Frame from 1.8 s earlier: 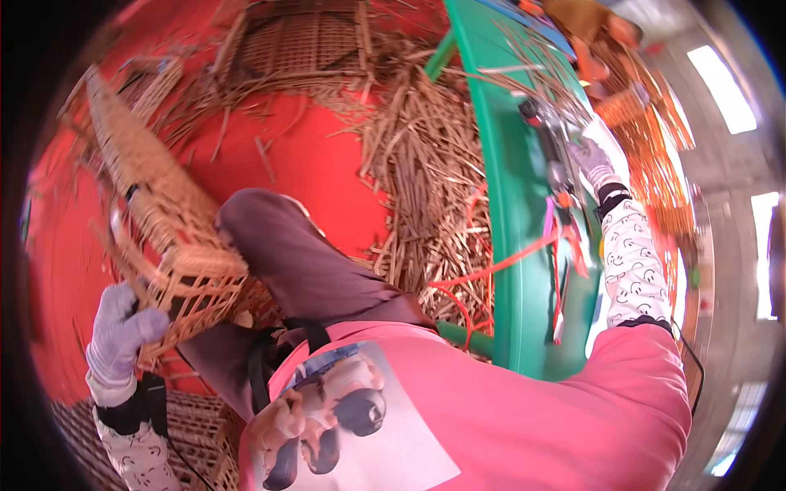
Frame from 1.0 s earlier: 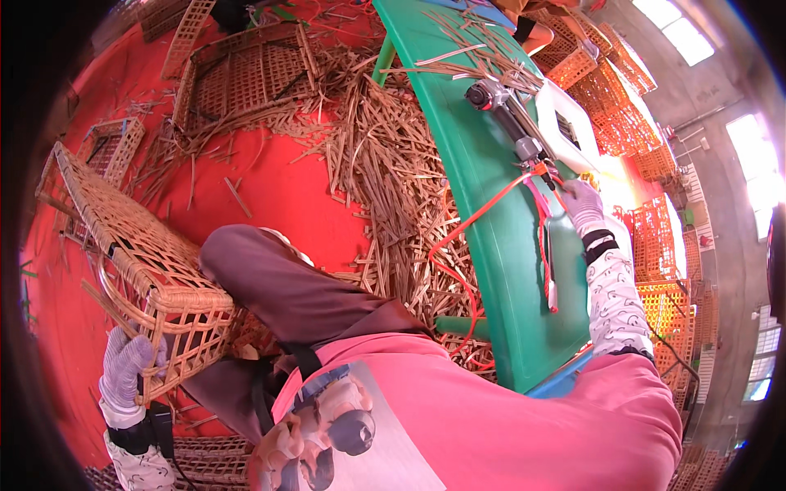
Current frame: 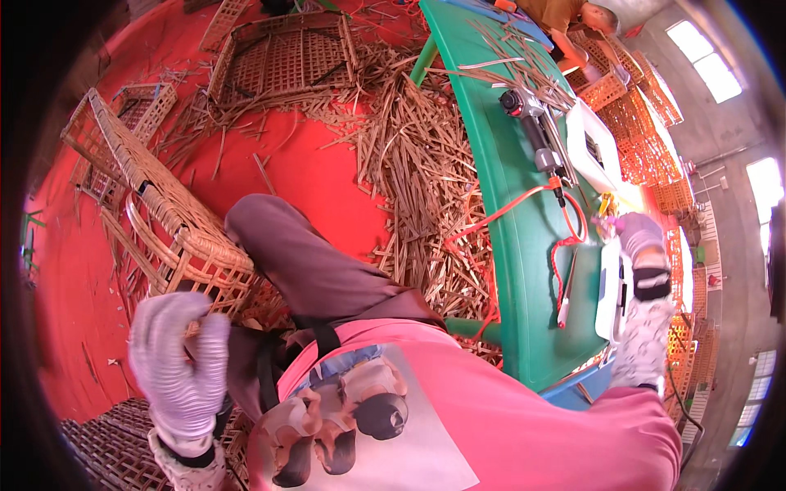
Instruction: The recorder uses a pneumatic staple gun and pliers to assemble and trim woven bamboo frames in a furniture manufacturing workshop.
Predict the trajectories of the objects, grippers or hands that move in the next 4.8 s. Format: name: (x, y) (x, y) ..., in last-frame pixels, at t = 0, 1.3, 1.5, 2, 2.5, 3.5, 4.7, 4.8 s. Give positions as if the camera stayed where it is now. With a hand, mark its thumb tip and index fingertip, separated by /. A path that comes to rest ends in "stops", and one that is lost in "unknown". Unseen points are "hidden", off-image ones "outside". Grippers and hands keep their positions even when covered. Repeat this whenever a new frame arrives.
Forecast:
woven basket frame: (166, 221) (88, 241) (83, 247) (77, 251) (144, 235) (155, 236) (116, 240) (114, 240)
pink-handled snips: (605, 225) (216, 209) (219, 208) (222, 218) (571, 243) hidden hidden hidden
long binding strip: (145, 231) (145, 231) (145, 231) (145, 231) (145, 231) (146, 190) (88, 224) (84, 223)
short strip end: (123, 239) (134, 210) (126, 217) (100, 230) (258, 329) hidden hidden hidden
left hand: (213, 318)/(198, 304) (137, 262)/(134, 246) (129, 264)/(128, 248) (109, 274)/(114, 257) (179, 293)/(161, 266) (148, 303)/(171, 305) (198, 291)/(171, 296) (198, 290)/(171, 296)
right hand: (616, 229)/(623, 229) (250, 192)/(205, 176) (247, 194)/(197, 184) (255, 218)/(227, 192) (576, 228)/(585, 226) (178, 241)/(185, 225) (88, 251)/(111, 280) (83, 254)/(107, 281)

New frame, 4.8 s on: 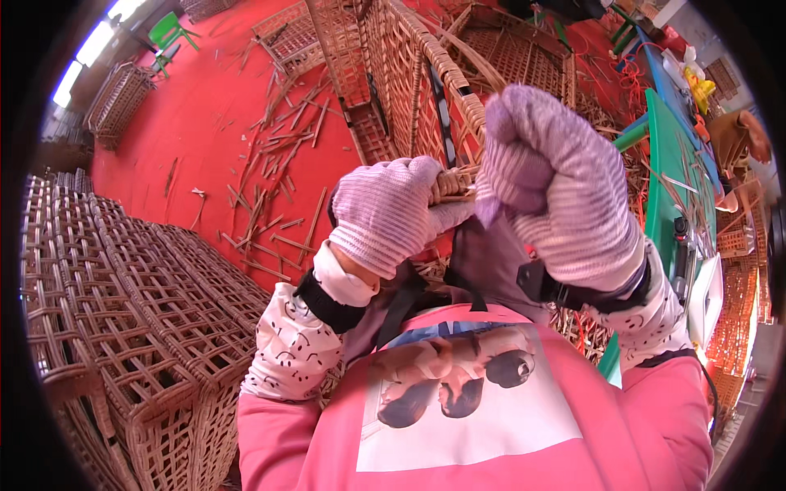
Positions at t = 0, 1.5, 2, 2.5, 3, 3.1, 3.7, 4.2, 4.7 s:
woven basket frame: (411, 98) (375, 71) (388, 113) (414, 121) (428, 89) (447, 92) (458, 116) (459, 112) (445, 109)
long binding strip: (481, 68) (338, 138) (358, 162) (466, 171) (481, 179) (485, 174) (439, 191) (447, 189) (486, 258)
left hand: (465, 205)/(426, 188) (437, 188)/(450, 158) (463, 208)/(489, 190) (460, 219)/(477, 207) (460, 187)/(462, 173) (463, 179)/(463, 169) (455, 165)/(450, 165) (456, 180)/(458, 168) (450, 206)/(436, 176)
right hand: (511, 98)/(486, 137) (400, 136)/(403, 129) (411, 171)/(406, 153) (474, 223)/(467, 186) (472, 217)/(462, 178) (485, 186)/(489, 150) (471, 212)/(438, 210) (469, 205)/(458, 207) (507, 304)/(514, 277)

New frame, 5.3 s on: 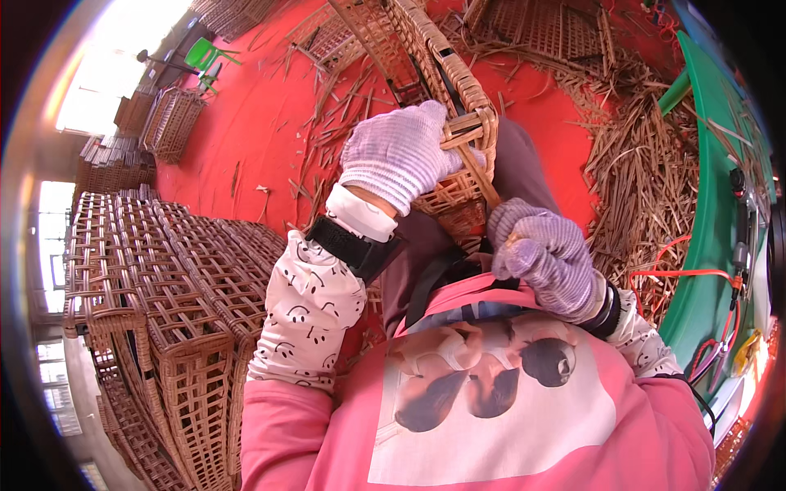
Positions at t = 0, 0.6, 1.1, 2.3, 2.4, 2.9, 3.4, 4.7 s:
woven basket frame: (430, 86) (422, 80) (411, 72) (416, 76) (417, 77) (419, 86) stops
long binding strip: (485, 187) (466, 191) (489, 205) (460, 180) (462, 182) (453, 193) (469, 197) (496, 273)
left hand: (475, 162)/(429, 132) (438, 168)/(428, 128) (442, 171)/(458, 107) (444, 157)/(439, 115) (447, 155)/(440, 119) (442, 139)/(437, 125) (448, 174)/(449, 115) (439, 144)/(440, 135)
right hand: (501, 259)/(502, 264) (469, 294)/(462, 283) (487, 245)/(488, 231) (450, 206)/(436, 188) (451, 209)/(439, 190) (470, 259)/(468, 268) (515, 245)/(505, 281) (524, 323)/(503, 295)

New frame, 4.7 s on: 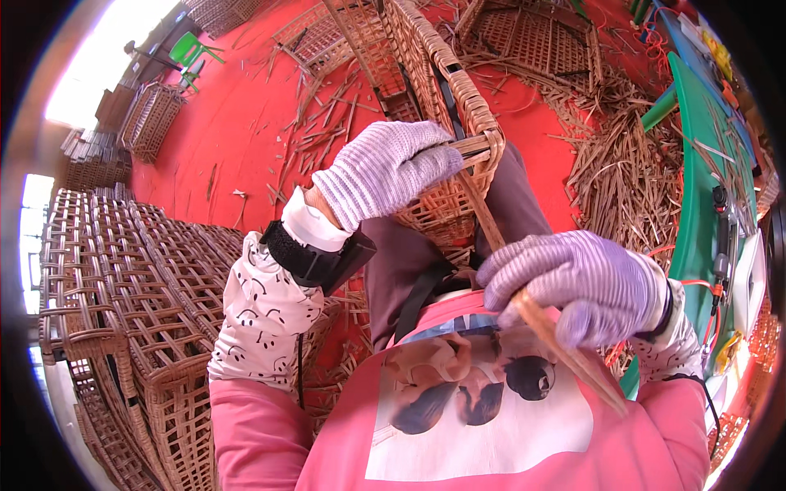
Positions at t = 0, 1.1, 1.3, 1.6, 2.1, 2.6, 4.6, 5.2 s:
woven basket frame: (430, 92) (440, 86) (439, 87) (435, 92) (435, 89) (407, 106) (436, 82) (433, 85)
long binding strip: (522, 301) (448, 225) (445, 248) (436, 243) (464, 148) (439, 141) (478, 276) (456, 329)
left hand: (451, 159)/(449, 149) (436, 169)/(451, 146) (439, 168)/(450, 142) (436, 165)/(446, 140) (441, 181)/(441, 140) (443, 181)/(446, 158) (447, 171)/(445, 155) (451, 179)/(445, 154)
right hand: (554, 351)/(527, 322) (467, 203)/(456, 212) (466, 200)/(454, 215) (462, 197)/(449, 211) (465, 185)/(454, 194) (414, 109)/(408, 80) (508, 215)/(498, 181) (455, 295)/(436, 279)

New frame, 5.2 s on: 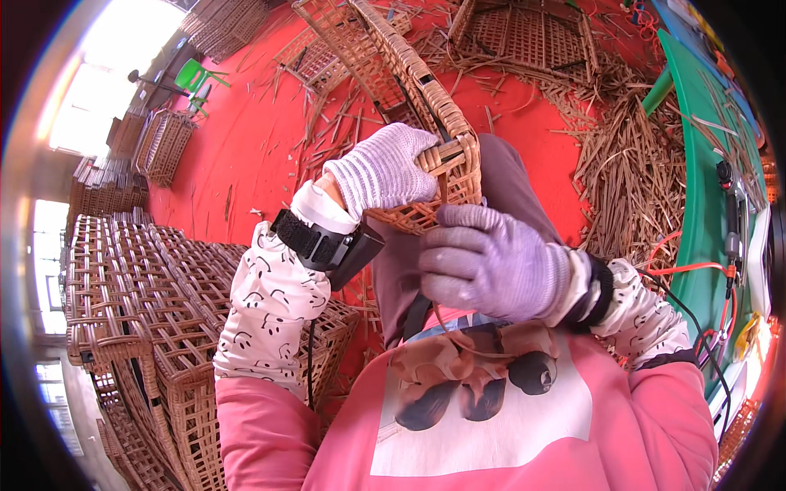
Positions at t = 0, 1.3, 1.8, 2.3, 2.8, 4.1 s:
long binding strip: (448, 325) (454, 189) (455, 190) (453, 194) (469, 212) hidden
left hand: (437, 185)/(431, 162) (437, 191)/(432, 160) (415, 173)/(440, 155) (423, 159)/(442, 147) (422, 145)/(438, 108) (448, 188)/(446, 145)
right hand: (446, 293)/(426, 279) (465, 205)/(456, 194) (472, 201)/(462, 193) (465, 188)/(457, 186) (451, 150)/(468, 125) (478, 64)/(476, 68)

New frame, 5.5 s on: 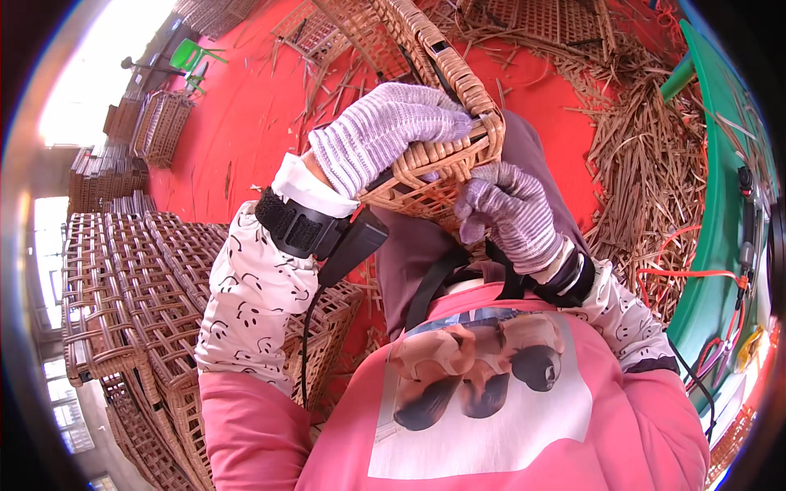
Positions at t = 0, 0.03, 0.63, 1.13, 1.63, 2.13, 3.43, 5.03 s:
woven basket frame: (424, 74) (423, 74) (418, 75) (420, 75) (407, 78) (420, 72) (441, 78) (425, 71)
long binding strip: (463, 174) (462, 174) (463, 174) (467, 174) (517, 101) (539, 64) (491, 164) (494, 182)
left hand: (446, 147)/(468, 130) (450, 142)/(469, 127) (431, 168)/(465, 135) (448, 109)/(462, 115) (440, 129)/(456, 117) (464, 150)/(470, 135) (477, 104)/(479, 133) (449, 165)/(441, 140)
right hand: (474, 187)/(467, 188) (475, 186)/(468, 187) (472, 184)/(465, 181) (469, 176)/(475, 163) (570, 47)/(561, 50) (547, 59)/(525, 102) (500, 206)/(490, 164) (502, 208)/(512, 227)

